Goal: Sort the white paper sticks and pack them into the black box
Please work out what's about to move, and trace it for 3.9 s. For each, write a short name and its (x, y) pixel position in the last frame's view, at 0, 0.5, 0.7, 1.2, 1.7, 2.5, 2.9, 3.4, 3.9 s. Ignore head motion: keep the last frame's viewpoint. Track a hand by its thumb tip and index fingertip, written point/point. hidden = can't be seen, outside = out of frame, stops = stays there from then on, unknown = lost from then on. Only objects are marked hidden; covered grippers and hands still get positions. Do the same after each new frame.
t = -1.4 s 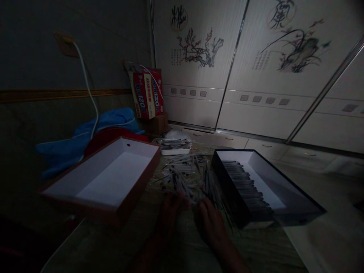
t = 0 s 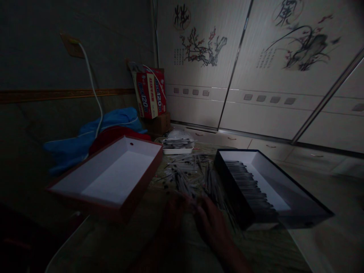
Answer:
translucent white pen-like stick: (189, 199) (206, 196) (206, 194) (206, 195) (206, 195) (201, 199) (189, 206) stops
left hand: (192, 200)/(190, 201) (172, 197)/(178, 193) (175, 198)/(182, 195) (169, 197)/(172, 189) (171, 199)/(174, 194) (170, 186)/(170, 184) unknown
right hand: (200, 208)/(195, 204) (211, 200)/(207, 200) (210, 201)/(206, 200) (209, 201)/(206, 199) (208, 203)/(204, 202) (205, 206)/(202, 205) (195, 215)/(191, 215) (194, 215)/(193, 219) (192, 218)/(191, 222)

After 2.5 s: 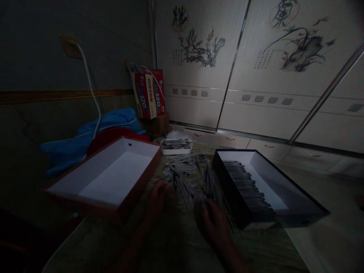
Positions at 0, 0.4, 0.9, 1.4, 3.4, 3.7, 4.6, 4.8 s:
translucent white pen-like stick: (199, 199) (187, 206) (188, 205) (187, 205) hidden hidden hidden hidden
right hand: (203, 206)/(200, 205) (193, 215)/(189, 215) (192, 215)/(191, 219) (190, 218)/(189, 222) (213, 204)/(211, 204) (213, 203)/(212, 199) (212, 197)/(209, 196) (212, 199)/(209, 194)

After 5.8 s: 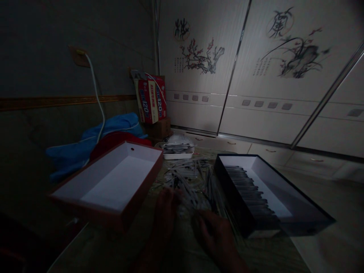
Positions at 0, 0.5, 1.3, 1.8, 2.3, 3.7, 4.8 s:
translucent white pen-like stick: (182, 199) (183, 206) (176, 202) (182, 204) (186, 205) stops
thin dark pen refill: (191, 209) (202, 214) hidden hidden hidden hidden hidden
left hand: (175, 188)/(176, 193) (185, 205)/(184, 205) (180, 201)/(178, 203) (186, 202)/(184, 203) (187, 203)/(186, 204) (191, 205)/(189, 206) (190, 205)/(189, 206)
right hand: (202, 221)/(195, 215) (220, 206)/(212, 211) (197, 200)/(193, 198) (207, 211)/(206, 209) (201, 215)/(201, 211) (205, 214)/(200, 225) (203, 215)/(200, 224)

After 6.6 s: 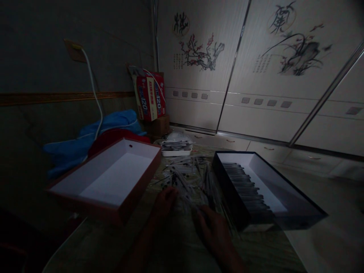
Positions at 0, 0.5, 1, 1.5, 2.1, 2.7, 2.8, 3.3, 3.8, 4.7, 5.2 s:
translucent white pen-like stick: (195, 207) (188, 204) (189, 208) (187, 209) (253, 168) (246, 179) (244, 179) hidden hidden hidden hidden
translucent white pen-like stick: hidden hidden hidden hidden hidden hidden hidden hidden (177, 195) (171, 190) (170, 189)
thin dark pen refill: hidden hidden hidden hidden hidden hidden hidden hidden hidden (199, 175) (203, 188)
left hand: (178, 191)/(179, 194) (177, 190)/(181, 193) (182, 191)/(186, 199) (183, 192)/(186, 198) (165, 184)/(171, 187) (163, 185)/(169, 187) (163, 185)/(169, 187) (167, 187)/(172, 190) (179, 192)/(182, 194) (171, 187)/(173, 192) (172, 187)/(171, 189)
right hand: (199, 213)/(195, 212) (195, 215)/(190, 214) (193, 219)/(190, 222) (193, 212)/(192, 227) (258, 178)/(252, 177) (256, 183)/(249, 182) (255, 178)/(249, 176) (220, 201)/(214, 199) (207, 196)/(206, 193) (203, 186)/(199, 185) (214, 191)/(212, 189)

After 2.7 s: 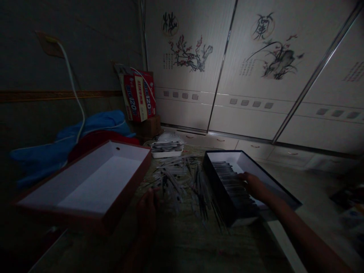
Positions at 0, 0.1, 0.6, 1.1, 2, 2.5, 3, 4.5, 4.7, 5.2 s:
translucent white pen-like stick: hidden hidden hidden (167, 198) (161, 193) (160, 192) (163, 193) (160, 193) (160, 193) (164, 195)
thin dark pen refill: hidden hidden hidden hidden (190, 175) (193, 189) (184, 198) hidden hidden hidden
left hand: (152, 189)/(159, 190) (153, 188)/(160, 190) (157, 190)/(162, 193) (169, 195)/(173, 196) (161, 190)/(163, 195) (162, 190)/(161, 192) (165, 193)/(161, 193) (161, 193)/(159, 191) (161, 193)/(159, 191) (167, 192)/(164, 193)
right hand: (243, 180)/(237, 180) (242, 176)/(236, 174) (210, 200)/(205, 199) (197, 196)/(197, 193) (194, 186)/(190, 185) (203, 191)/(201, 189) (199, 204)/(200, 202) (182, 198)/(178, 198) (183, 197)/(179, 197) (186, 197)/(183, 198)

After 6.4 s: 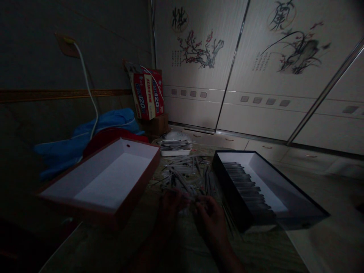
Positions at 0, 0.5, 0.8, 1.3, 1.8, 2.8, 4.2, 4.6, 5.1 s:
translucent white pen-like stick: (181, 194) (181, 194) (182, 194) (185, 198) (185, 197) (185, 198) (207, 194) (206, 194) (188, 201)
left hand: (183, 193)/(180, 193) (183, 193)/(180, 193) (183, 194)/(181, 193) (185, 196)/(183, 196) (184, 194)/(182, 195) (185, 195)/(182, 195) (195, 194)/(200, 195) (193, 184)/(194, 183) (177, 188)/(178, 185)
right hand: (198, 203)/(197, 201) (197, 203)/(197, 202) (198, 203)/(197, 201) (200, 204)/(196, 214) (200, 205)/(195, 208) (198, 205)/(196, 215) (215, 197)/(212, 193) (213, 199)/(209, 196) (194, 211)/(189, 211)

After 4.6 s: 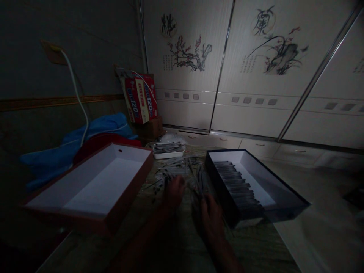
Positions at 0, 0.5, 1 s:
translucent white pen-like stick: (197, 193) (179, 202) (178, 199)
left hand: (185, 185)/(186, 183) (168, 190)/(170, 187) (169, 190)/(171, 187)
right hand: (203, 198)/(200, 195) (185, 211)/(180, 211) (186, 210)/(183, 213)

